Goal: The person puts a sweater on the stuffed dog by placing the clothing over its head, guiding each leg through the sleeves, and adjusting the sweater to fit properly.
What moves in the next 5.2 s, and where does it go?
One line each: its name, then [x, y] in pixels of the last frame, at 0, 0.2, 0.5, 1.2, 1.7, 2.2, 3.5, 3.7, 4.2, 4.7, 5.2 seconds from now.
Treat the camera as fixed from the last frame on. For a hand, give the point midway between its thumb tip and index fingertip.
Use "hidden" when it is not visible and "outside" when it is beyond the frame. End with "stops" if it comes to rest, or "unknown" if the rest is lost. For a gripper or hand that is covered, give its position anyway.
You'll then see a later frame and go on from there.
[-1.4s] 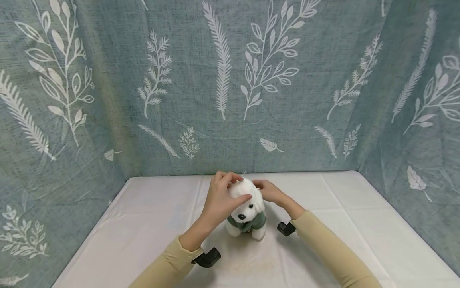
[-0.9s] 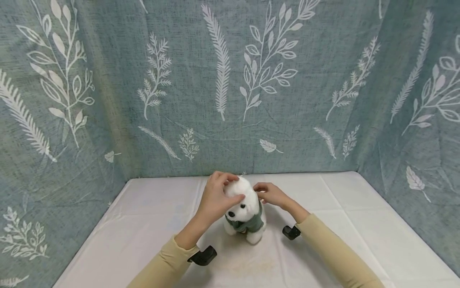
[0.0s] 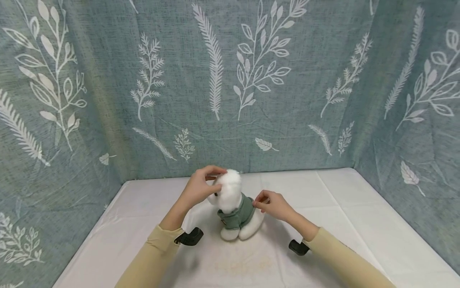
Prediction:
left hand: [216, 177] [216, 177] [219, 184] [219, 185] [220, 184] [221, 184] [221, 187] [221, 187] [210, 173] [210, 171] [209, 175]
right hand: [244, 201] [246, 204] [242, 215] [254, 224] [245, 202] [247, 201] [241, 199] [242, 200] [243, 187] [228, 196] [221, 194]

